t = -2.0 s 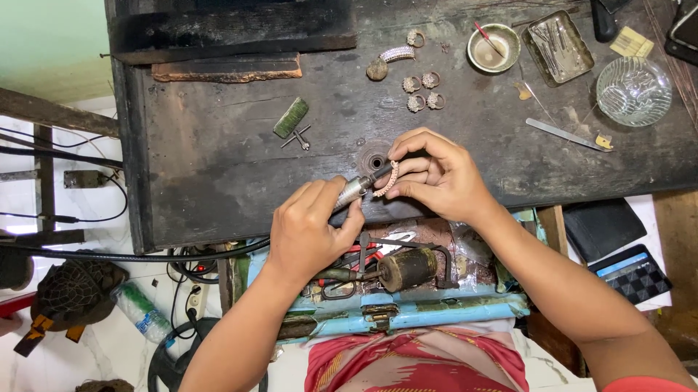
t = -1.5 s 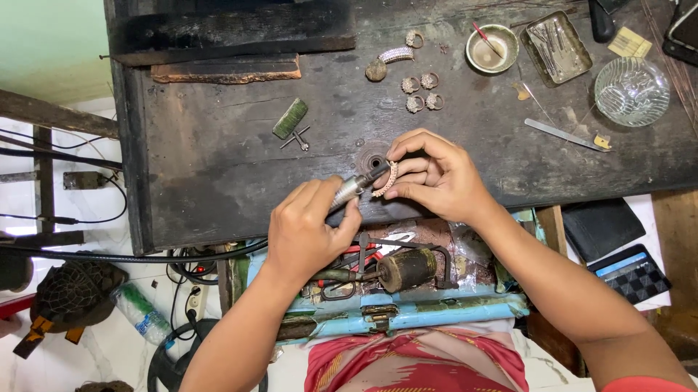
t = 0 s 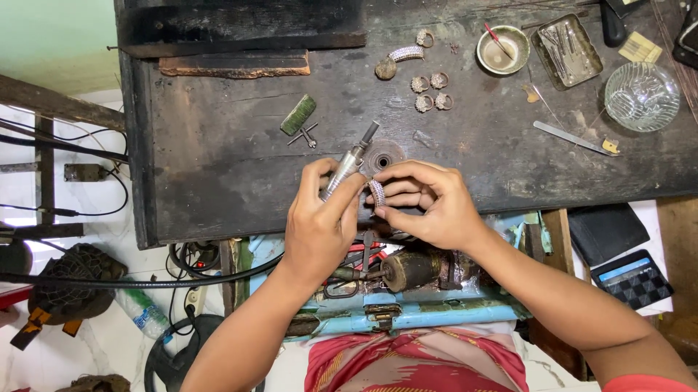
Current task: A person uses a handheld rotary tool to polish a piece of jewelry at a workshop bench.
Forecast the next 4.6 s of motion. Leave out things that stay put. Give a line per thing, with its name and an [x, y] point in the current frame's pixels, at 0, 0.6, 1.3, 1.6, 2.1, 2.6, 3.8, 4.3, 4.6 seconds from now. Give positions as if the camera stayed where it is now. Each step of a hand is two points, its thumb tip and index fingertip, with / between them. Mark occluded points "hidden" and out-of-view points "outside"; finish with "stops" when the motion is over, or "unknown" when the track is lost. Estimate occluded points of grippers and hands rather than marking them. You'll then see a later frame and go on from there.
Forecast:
silver rotary tool handpiece: [346, 167] [353, 181] [356, 186] [356, 186] [353, 185] [353, 184] [351, 184] [355, 183] [357, 187]
curved studded jewelry piece: [376, 193] [399, 168] stops
left hand: [351, 186]/[363, 181] [353, 193]/[355, 167] [360, 197]/[358, 175] [359, 196]/[357, 175] [356, 194]/[355, 175] [354, 193]/[352, 176] [351, 193]/[351, 177] [356, 193]/[355, 177] [358, 196]/[357, 180]
right hand: [377, 213]/[377, 178] [394, 187]/[394, 149] stops

